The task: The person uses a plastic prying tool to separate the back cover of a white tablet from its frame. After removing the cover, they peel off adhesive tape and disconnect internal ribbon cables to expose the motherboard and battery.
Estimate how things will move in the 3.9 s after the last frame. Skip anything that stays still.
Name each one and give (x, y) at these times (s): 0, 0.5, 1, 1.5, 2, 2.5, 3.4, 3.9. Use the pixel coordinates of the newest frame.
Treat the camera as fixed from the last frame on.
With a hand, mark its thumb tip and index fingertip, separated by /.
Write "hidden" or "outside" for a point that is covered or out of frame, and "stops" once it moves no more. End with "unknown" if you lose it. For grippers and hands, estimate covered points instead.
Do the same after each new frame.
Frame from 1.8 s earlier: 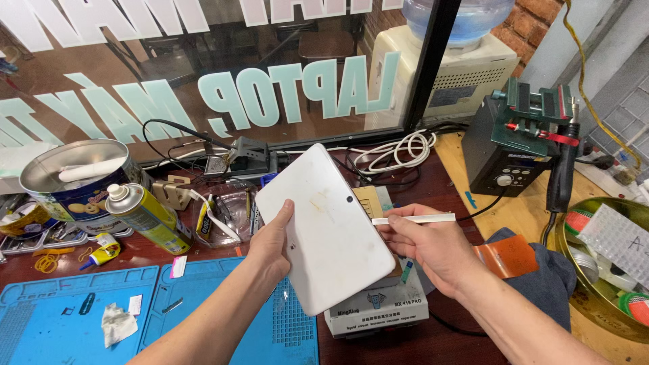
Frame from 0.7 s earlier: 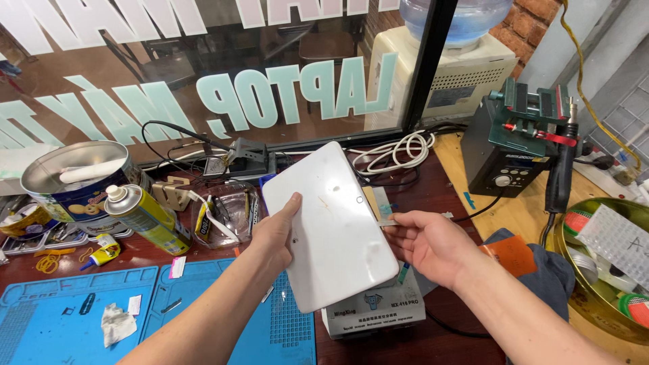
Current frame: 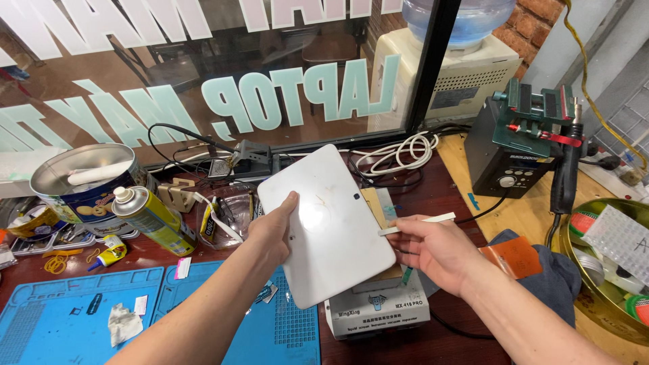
white tablet: (326, 226) (330, 231) (335, 239) (334, 238) (337, 238) (341, 244) (351, 242) (349, 247)
thin flat prying tool: (417, 223) (427, 214) (412, 210) (410, 209) (411, 206) (415, 208) stops
left hand: (297, 192)/(295, 209) (299, 199)/(309, 210) (304, 207)/(313, 218) (304, 208)/(307, 221) (305, 207)/(301, 220) (311, 209)/(305, 224) (320, 215)/(315, 233) (323, 218)/(300, 224)
right hand: (401, 219)/(389, 225) (407, 204)/(396, 208) (393, 205)/(386, 203) (393, 205)/(387, 203) (393, 199)/(386, 200) (393, 207)/(388, 209) (404, 205)/(399, 207) (405, 208)/(398, 205)

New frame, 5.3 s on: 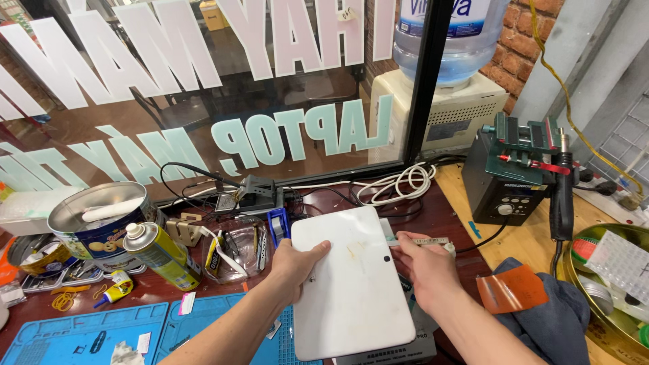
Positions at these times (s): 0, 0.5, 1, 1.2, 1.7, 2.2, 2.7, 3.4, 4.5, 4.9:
white tablet: (351, 283) (340, 279) (341, 280) (341, 279) (341, 283) (329, 279) (334, 280) (327, 273) (283, 238) (278, 247)
thin flat prying tool: (418, 241) (430, 251) (421, 241) (421, 241) (416, 233) (424, 232) (473, 225) (425, 225) (435, 182) (403, 247)
translucent plastic sheet: (428, 309) (428, 309) (428, 309) (428, 309) (428, 309) (428, 309) (428, 309) (428, 309) (392, 206) (378, 273)
left hand: (329, 244)/(309, 248) (329, 242)/(307, 243) (331, 242)/(308, 244) (330, 241)/(308, 245) (333, 243)/(309, 243) (332, 242)/(315, 235) (345, 245)/(324, 215) (280, 261)/(295, 266) (231, 239)/(249, 237) (226, 248)/(248, 244)
right hand: (401, 236)/(398, 235) (421, 243)/(418, 246) (410, 233)/(408, 237) (409, 233)/(407, 237) (398, 229)/(392, 228) (410, 227)/(407, 230) (452, 234)/(447, 224) (414, 233)/(412, 243) (421, 205)/(420, 174) (401, 275)/(376, 237)

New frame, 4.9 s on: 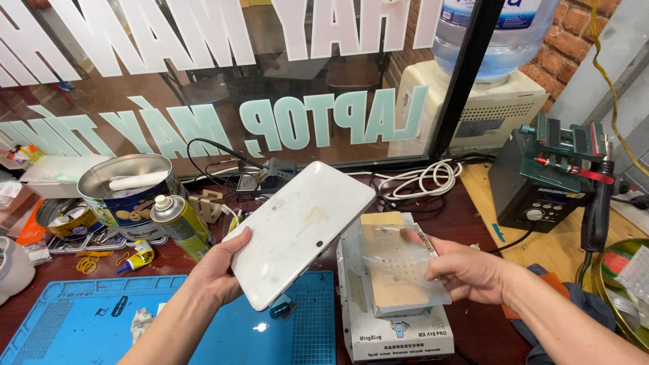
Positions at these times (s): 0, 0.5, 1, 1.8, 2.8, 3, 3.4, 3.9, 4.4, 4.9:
white tablet: (299, 233) (314, 241) (353, 265) stops
thin flat prying tool: (427, 243) (432, 230) (476, 239) (463, 251) (455, 241) (460, 233) (449, 223) (440, 217) stops
translucent plastic sheet: (403, 267) (398, 262) (400, 303) stops
left hand: (249, 229)/(269, 228) (262, 232)/(281, 233) (309, 241)/(319, 248) (316, 242)/(320, 249) (315, 243)/(319, 250) (318, 244)/(319, 253) (316, 244)/(320, 254) (316, 244)/(312, 252) stops
right hand: (425, 270)/(398, 232) (410, 243)/(418, 230) (474, 226)/(452, 237) (445, 246)/(444, 247) (436, 240)/(434, 242) (435, 240)/(440, 238) (434, 218)/(433, 224) (419, 213)/(418, 218) stops

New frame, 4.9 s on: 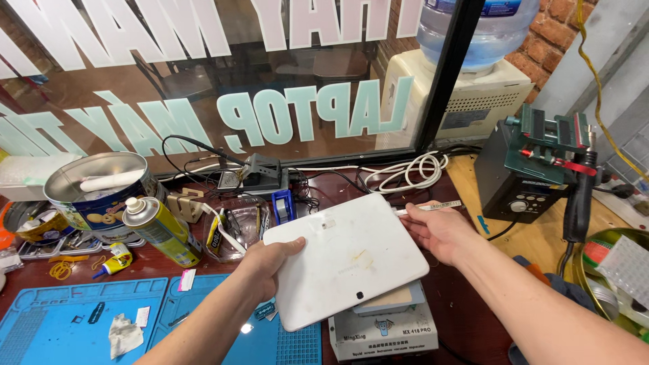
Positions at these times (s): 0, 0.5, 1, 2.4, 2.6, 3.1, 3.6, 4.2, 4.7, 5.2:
thin flat prying tool: (429, 208) (428, 210) (431, 206) (452, 242) (451, 245) (448, 241) (449, 239) (448, 234) (446, 241) (449, 231)
left hand: (302, 242)/(298, 247) (303, 244)/(299, 248) (303, 240)/(298, 248) (325, 244)/(286, 214) (325, 242)/(284, 208) (325, 240)/(287, 222) (326, 242)/(285, 223) (327, 239)/(289, 222) (328, 240)/(290, 222) (327, 243)/(286, 218)
right hand: (410, 206)/(409, 210) (408, 209)/(408, 213) (409, 208)/(412, 211) (435, 234)/(433, 237) (433, 236)/(430, 237) (430, 234)/(427, 238) (429, 233)/(426, 238) (427, 232)/(425, 236) (428, 231)/(425, 235) (426, 225)/(427, 228)

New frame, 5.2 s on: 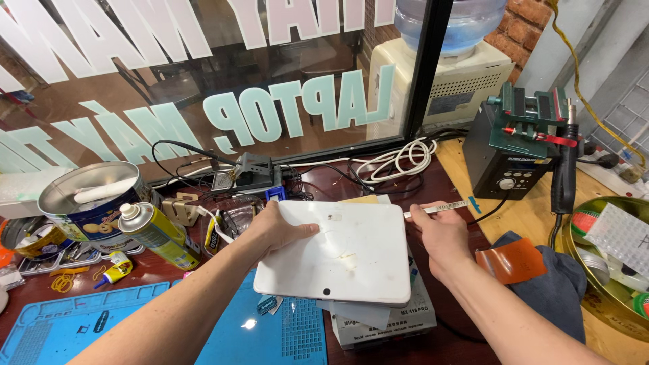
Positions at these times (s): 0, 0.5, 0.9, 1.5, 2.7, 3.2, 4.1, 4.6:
thin flat prying tool: (435, 209) (434, 201) (455, 221) (414, 205) (430, 204) (430, 207) (418, 204) (419, 201)
left hand: (319, 231)/(279, 211) (310, 230)/(284, 218) (278, 250)/(282, 226) (275, 242)/(285, 234) (291, 236)/(279, 233) stops
right hand: (413, 206)/(415, 208) (418, 197)/(417, 204) (431, 217)/(426, 216) (400, 208)/(395, 217) (423, 198)/(418, 206) (421, 207)/(421, 204) (406, 207)/(404, 206) (406, 202)/(405, 201)

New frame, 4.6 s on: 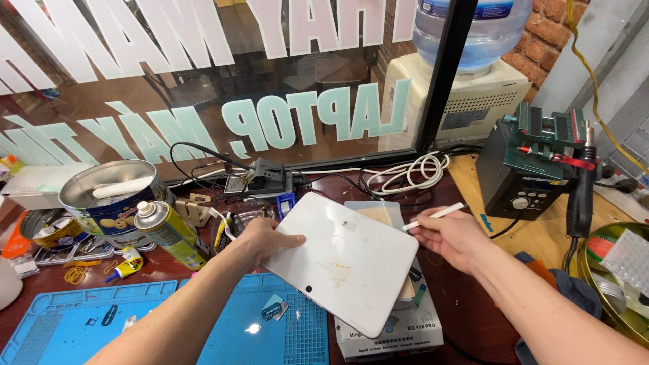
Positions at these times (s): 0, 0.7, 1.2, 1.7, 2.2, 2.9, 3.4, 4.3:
thin flat prying tool: (433, 216) (422, 216) (417, 219) (415, 214) (448, 216) (424, 210) (429, 199) (436, 228)
left hand: (303, 241)/(286, 238) (305, 242)/(281, 232) (305, 243)/(290, 242) (302, 246)/(287, 244) (268, 245)/(283, 248) (286, 259)/(295, 256) (287, 232)/(302, 237) (313, 238)/(313, 249)
right hand: (420, 216)/(419, 215) (407, 215)/(405, 217) (404, 217)/(401, 222) (404, 216)/(405, 217) (436, 213)/(425, 210) (405, 220)/(404, 223) (412, 202)/(409, 215) (421, 227)/(414, 228)

